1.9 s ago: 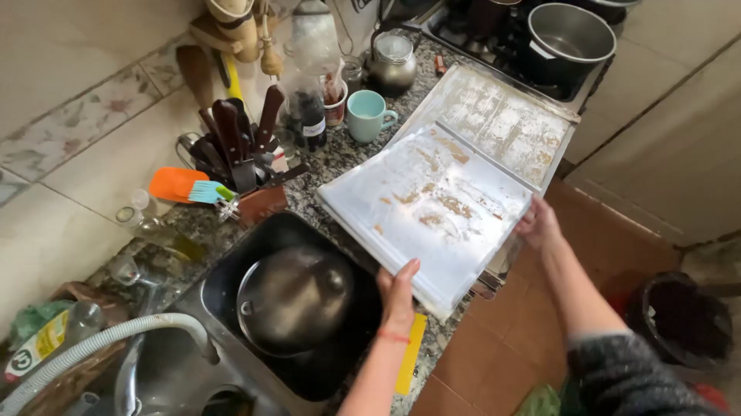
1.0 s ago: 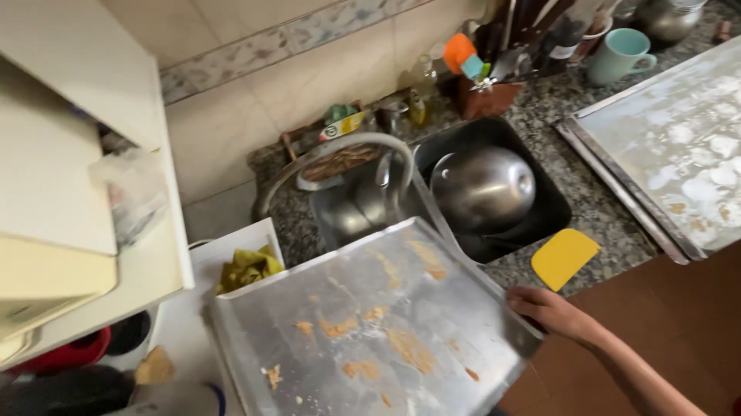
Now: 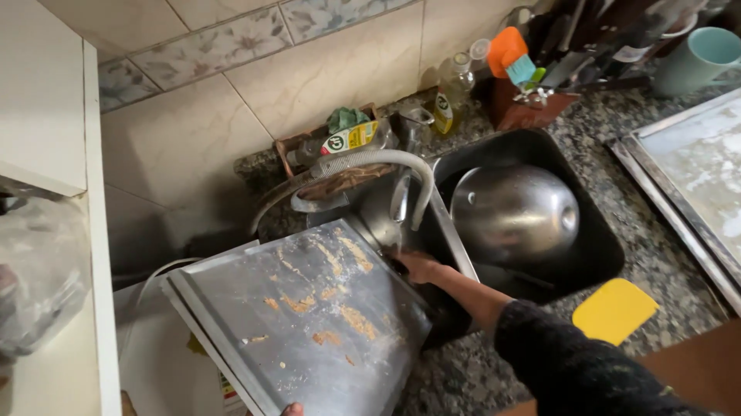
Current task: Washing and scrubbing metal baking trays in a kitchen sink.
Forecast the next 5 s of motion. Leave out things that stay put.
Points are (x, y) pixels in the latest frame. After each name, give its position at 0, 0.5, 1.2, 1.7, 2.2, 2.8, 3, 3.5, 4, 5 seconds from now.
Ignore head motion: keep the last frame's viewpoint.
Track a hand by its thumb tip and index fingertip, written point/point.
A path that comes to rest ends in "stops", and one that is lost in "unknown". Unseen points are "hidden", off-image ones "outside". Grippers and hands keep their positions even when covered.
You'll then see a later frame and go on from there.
metal baking tray: (331, 332) (338, 309) (360, 308) (361, 302) (354, 304) (357, 304) (361, 302) stops
steel wool scourer: hidden hidden (414, 238) (416, 229) (420, 277) (426, 264) (427, 253) (400, 252) (420, 260) (437, 274)
right hand: (405, 276)/(393, 259) (421, 262)/(416, 246) (425, 241)/(428, 228) (419, 243)/(416, 228) (419, 272)/(418, 269) (427, 263)/(425, 261) (432, 258)/(426, 252) (401, 250)/(400, 246) (416, 258)/(416, 255) (441, 271)/(439, 265)

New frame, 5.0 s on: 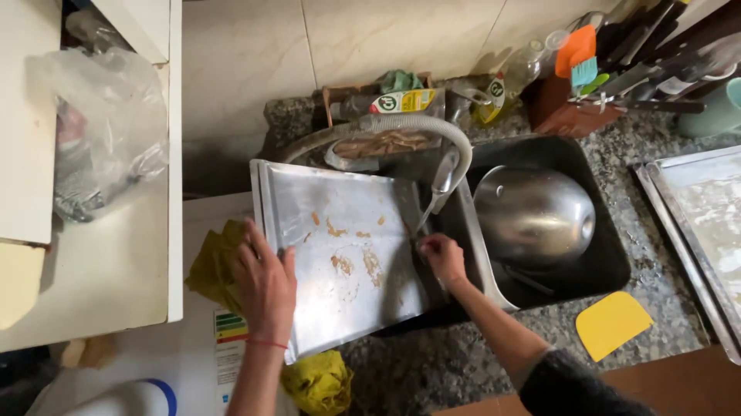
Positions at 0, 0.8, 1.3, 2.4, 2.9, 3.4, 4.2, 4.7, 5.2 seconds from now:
steel wool scourer: (421, 247) (388, 222) (376, 285) (336, 300) (334, 305) (335, 280) (426, 222) (399, 200) (307, 212)
clear bottle of yellow dish soap: (505, 86) (505, 86) (463, 132) (345, 171) (386, 206) (526, 110) (512, 80) stops
left hand: (295, 245)/(252, 221) (403, 221)/(397, 223) (386, 305)/(377, 279) (346, 320)/(334, 299) (345, 316)/(329, 292) (346, 293)/(327, 269) (433, 233)/(414, 219) (568, 340)/(608, 325) (338, 311)/(334, 241)
right hand: (426, 245)/(425, 239) (494, 101)/(524, 80) (468, 119)/(437, 107) (346, 185)/(343, 175) (413, 202)/(400, 183) (501, 123)/(512, 103) (442, 228)/(427, 214) (400, 193)/(402, 187) (315, 230)/(313, 210)

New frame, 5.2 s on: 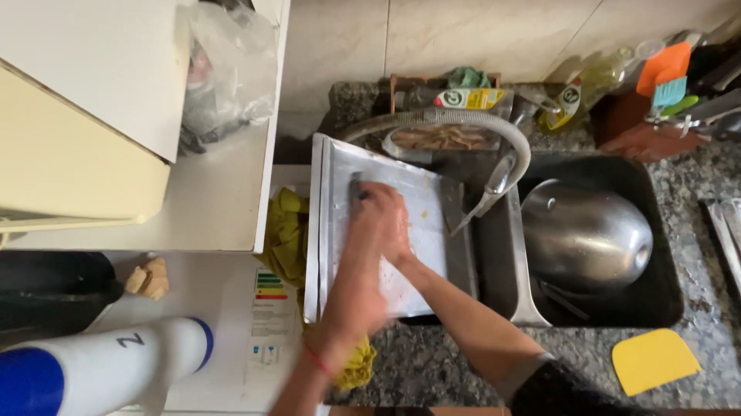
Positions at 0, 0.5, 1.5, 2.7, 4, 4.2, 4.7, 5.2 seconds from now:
steel wool scourer: (359, 188) (337, 170) (414, 257) (465, 274) (447, 213) (453, 213) (373, 169) (380, 169)
left hand: (381, 277)/(391, 211) (313, 221)/(314, 212) (318, 224)/(312, 221) (332, 224)/(311, 225) stops
right hand: (363, 207)/(364, 187) (342, 176)/(339, 165) (419, 255)/(414, 254) (461, 283)/(463, 276) (451, 226)/(445, 208) (451, 225)/(451, 205) (384, 186)/(379, 164) (384, 185)/(380, 160)

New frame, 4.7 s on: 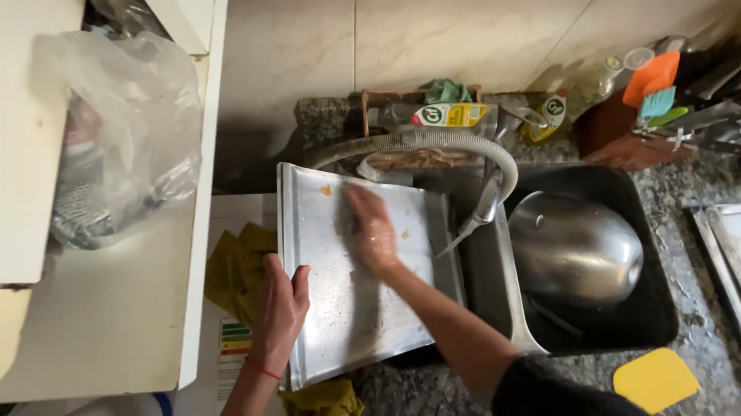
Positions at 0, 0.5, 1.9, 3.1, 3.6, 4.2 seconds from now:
steel wool scourer: (351, 196) (358, 196) (421, 248) (410, 253) (360, 208) (311, 203)
right hand: (363, 215)/(357, 190) (364, 213)/(357, 186) (424, 245)/(421, 243) (416, 255)/(412, 256) (374, 229)/(357, 201) (330, 216)/(320, 186)

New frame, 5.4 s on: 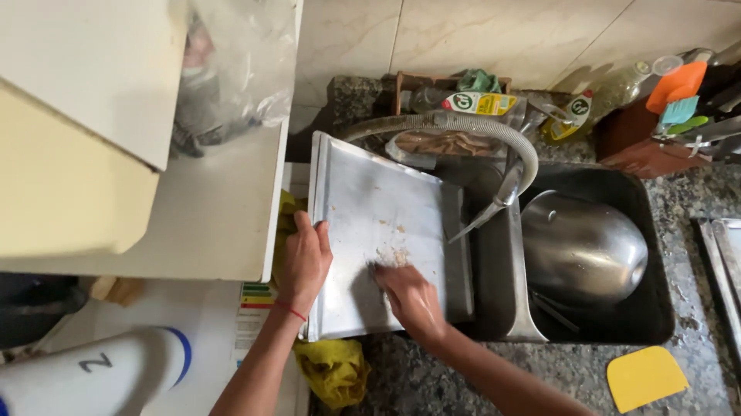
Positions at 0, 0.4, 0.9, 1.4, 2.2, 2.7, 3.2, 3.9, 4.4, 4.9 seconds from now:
steel wool scourer: (379, 273) (381, 202) (370, 236) (342, 255) (409, 249) (369, 263) (382, 308) (397, 271) (421, 258) (409, 253)
right hand: (390, 282)/(379, 277) (388, 206)/(384, 209) (378, 236)/(372, 233) (349, 262)/(341, 251) (412, 246)/(409, 246) (376, 262)/(374, 265) (381, 307)/(381, 309) (400, 266)/(401, 265) (423, 256)/(421, 255) (413, 247)/(411, 248)

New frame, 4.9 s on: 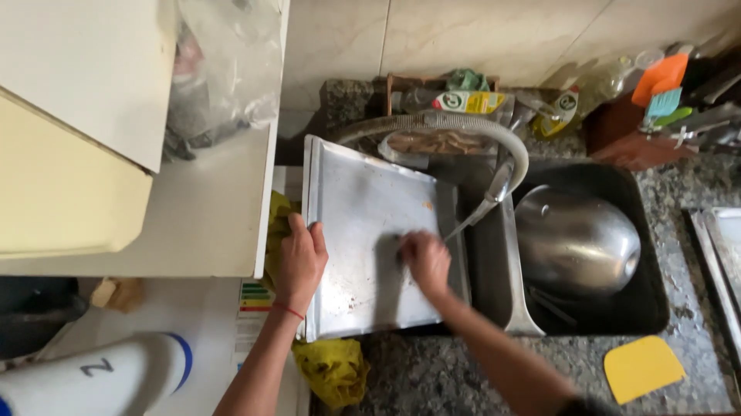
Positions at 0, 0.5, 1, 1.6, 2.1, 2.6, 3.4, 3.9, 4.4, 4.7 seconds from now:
steel wool scourer: (404, 250) (399, 280) (402, 251) (355, 227) (353, 217) (370, 219) (415, 188) (352, 162) (441, 186) (445, 229)
right hand: (408, 243)/(406, 244) (407, 274)/(402, 270) (406, 250)/(406, 249) (359, 233)/(361, 229) (352, 221)/(353, 219) (368, 222)/(373, 224) (414, 184)/(422, 181) (350, 186)/(357, 160) (440, 187)/(448, 176) (442, 221)/(454, 214)

